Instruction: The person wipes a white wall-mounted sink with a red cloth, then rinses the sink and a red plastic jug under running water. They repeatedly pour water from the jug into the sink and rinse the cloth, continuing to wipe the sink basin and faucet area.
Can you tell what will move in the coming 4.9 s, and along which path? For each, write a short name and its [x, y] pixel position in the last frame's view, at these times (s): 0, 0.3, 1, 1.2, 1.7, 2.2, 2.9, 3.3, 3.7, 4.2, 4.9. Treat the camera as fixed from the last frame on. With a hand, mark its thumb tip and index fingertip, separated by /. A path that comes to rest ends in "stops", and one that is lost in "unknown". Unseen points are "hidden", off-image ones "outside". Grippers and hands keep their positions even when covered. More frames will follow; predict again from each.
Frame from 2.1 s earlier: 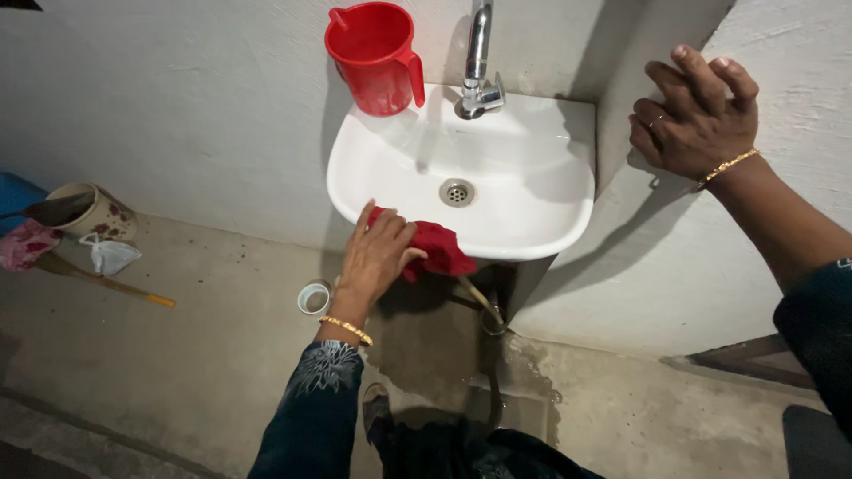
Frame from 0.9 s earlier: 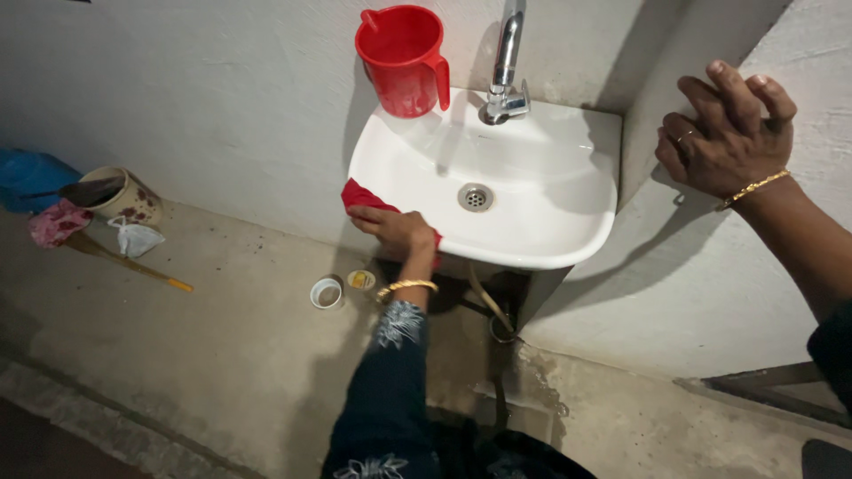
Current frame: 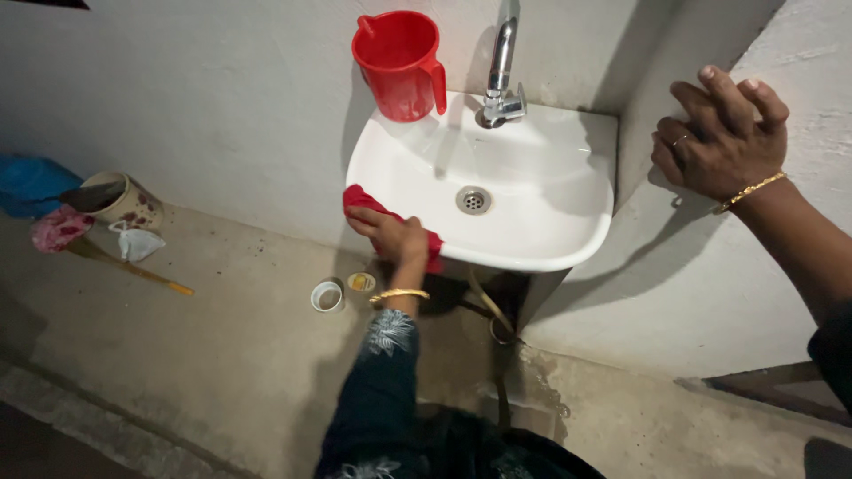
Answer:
red cloth: [386, 224] [370, 210] [408, 235] [391, 221] [376, 209] [417, 237] [349, 210] [348, 211] [419, 247] [394, 233] [361, 210]
left hand: [413, 222]/[352, 215] [384, 211]/[334, 193] [444, 240]/[374, 229] [413, 225]/[350, 206] [402, 219]/[344, 207] [456, 232]/[385, 231] [365, 217]/[312, 192] [369, 223]/[319, 203] [461, 246]/[391, 252] [435, 239]/[366, 230] [373, 214]/[350, 192]
right hand: [656, 133]/[677, 128] [662, 133]/[678, 133] [661, 135]/[676, 130] [665, 136]/[677, 130] [655, 124]/[673, 125] [646, 123]/[666, 124] [649, 137]/[664, 132] [646, 144]/[666, 141] [650, 146]/[667, 139] [663, 145]/[680, 140] [673, 157]/[691, 150]

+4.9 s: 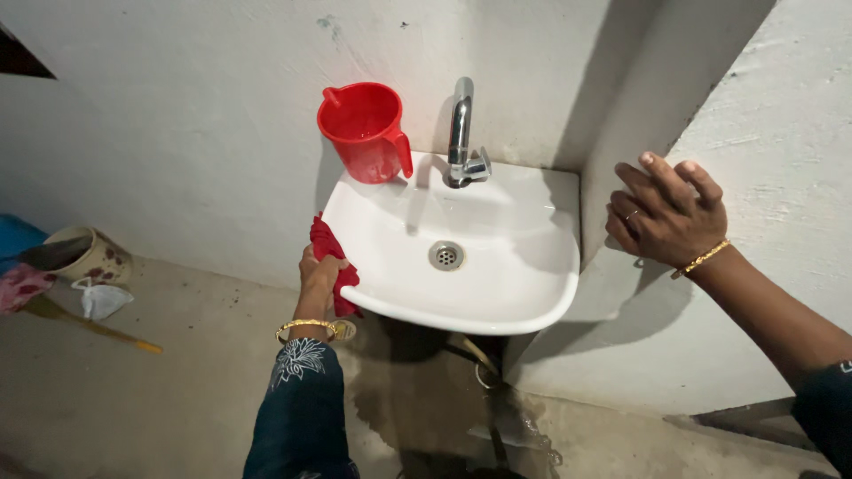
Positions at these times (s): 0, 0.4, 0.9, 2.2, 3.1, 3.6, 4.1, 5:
red cloth: [332, 259] [329, 259] [391, 312] [335, 267] [322, 230] [329, 224] [326, 226] [347, 287]
left hand: [343, 263]/[321, 242] [340, 267]/[311, 255] [437, 307]/[371, 323] [343, 273]/[306, 250] [330, 238]/[307, 212] [337, 226]/[315, 202] [335, 234]/[315, 213] [382, 296]/[325, 295]
right hand: [613, 208]/[627, 202] [610, 208]/[624, 202] [609, 209]/[624, 205] [618, 216]/[634, 210] [590, 225]/[604, 215] [587, 230]/[599, 216] [589, 224]/[603, 212] [621, 213]/[641, 210]

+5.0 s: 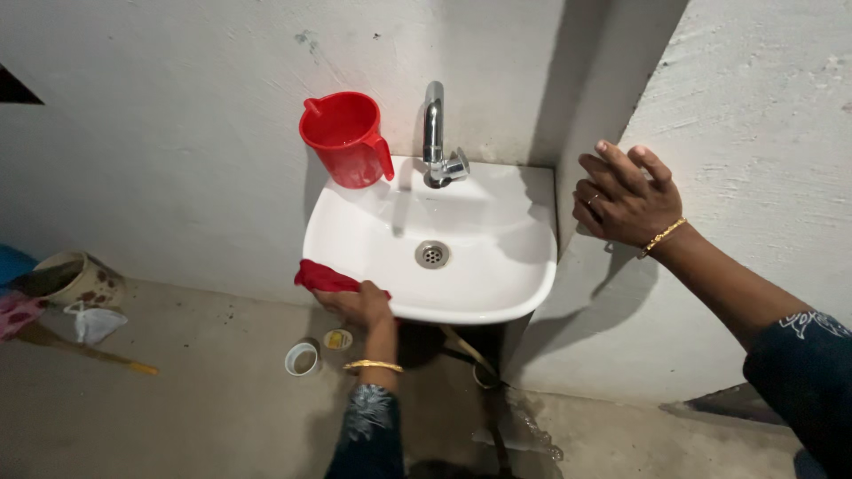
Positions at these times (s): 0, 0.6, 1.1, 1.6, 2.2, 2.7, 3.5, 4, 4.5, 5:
red cloth: [333, 279] [433, 313] [395, 304] [342, 276] [323, 250] [325, 216] [319, 220] [317, 254] [325, 276] [385, 308]
left hand: [366, 287]/[312, 289] [479, 300]/[421, 328] [447, 295]/[379, 312] [369, 277]/[308, 272] [333, 261]/[301, 229] [335, 226]/[309, 196] [329, 215]/[311, 217] [323, 242]/[303, 250] [343, 277]/[312, 284] [446, 295]/[377, 310]
right hand: [578, 191]/[596, 187] [592, 189]/[607, 187] [595, 191]/[611, 190] [595, 192]/[609, 191] [589, 196]/[604, 191] [578, 206]/[590, 194] [570, 212]/[581, 196] [579, 201]/[595, 192] [587, 190]/[602, 188] [593, 190]/[611, 186]

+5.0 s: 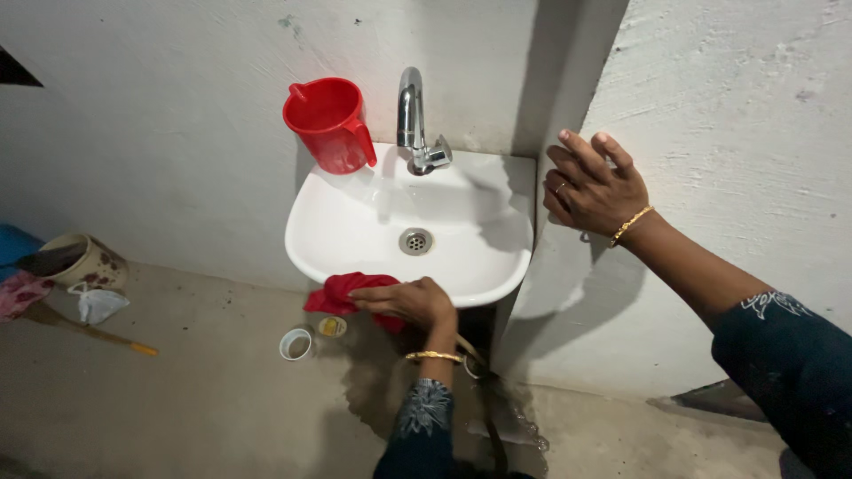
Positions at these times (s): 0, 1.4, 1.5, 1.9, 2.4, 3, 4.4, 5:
red cloth: [357, 293] [493, 274] [492, 272] [495, 273] [426, 291] [325, 267] [309, 202] [305, 213]
left hand: [417, 281]/[348, 294] [539, 275]/[512, 280] [535, 265]/[514, 279] [524, 287]/[505, 283] [446, 302]/[426, 297] [321, 259]/[317, 264] [317, 202]/[297, 200] [312, 208]/[290, 221]
right hand: [548, 180]/[565, 177] [550, 183]/[567, 178] [550, 184]/[566, 179] [550, 184]/[568, 183] [554, 185]/[571, 182] [550, 187]/[566, 184] [554, 203]/[568, 194] [558, 196]/[573, 189]

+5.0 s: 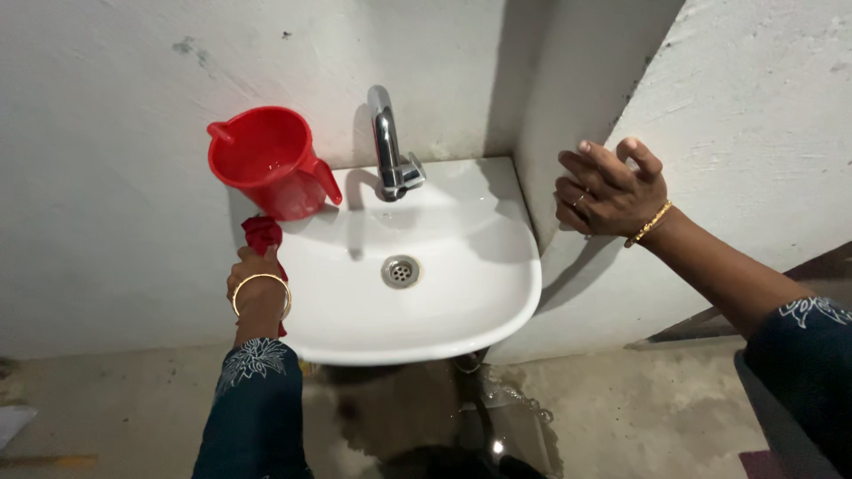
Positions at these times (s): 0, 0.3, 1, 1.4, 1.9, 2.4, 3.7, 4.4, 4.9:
red cloth: [268, 253] [277, 276] [317, 321] [379, 334] [442, 331] [460, 323] [373, 302] [353, 287] [419, 272]
left hand: [275, 247]/[251, 265] [279, 267]/[255, 286] [369, 306]/[320, 306] [441, 301]/[429, 314] [510, 282]/[497, 298] [546, 286]/[514, 299] [355, 287]/[340, 263] [321, 280]/[299, 263] [306, 261]/[283, 235]
right hand: [559, 191]/[572, 180] [565, 180]/[578, 172] [581, 176]/[601, 173] [579, 180]/[602, 176] [581, 183]/[603, 176] [584, 184]/[603, 175] [507, 201]/[516, 193] [350, 304]/[339, 293] [452, 293]/[442, 302]

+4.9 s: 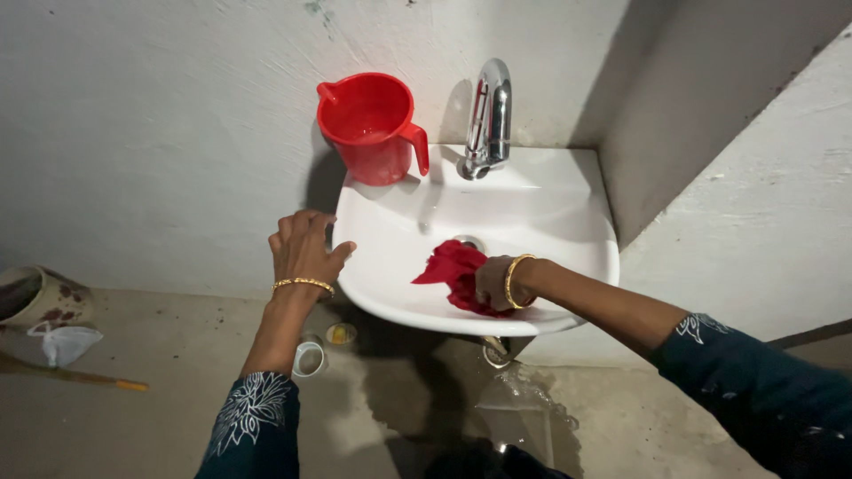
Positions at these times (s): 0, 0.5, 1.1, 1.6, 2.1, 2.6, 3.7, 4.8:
red cloth: [463, 275] [386, 273] [455, 293] [521, 254] [521, 306] [506, 324] [504, 317] [509, 204]
left hand: [352, 249]/[331, 220] [352, 241]/[331, 207] [359, 241]/[345, 207] [361, 243]/[347, 208] [363, 238]/[348, 202] [366, 240]/[350, 199] [379, 235]/[351, 188] [370, 209]/[333, 188]
right hand: [496, 303]/[483, 309] [394, 296]/[363, 271] [460, 319]/[447, 311] [522, 280]/[507, 253] [530, 305]/[514, 315] [511, 325]/[487, 324] [509, 310]/[502, 308] [504, 236]/[482, 212]

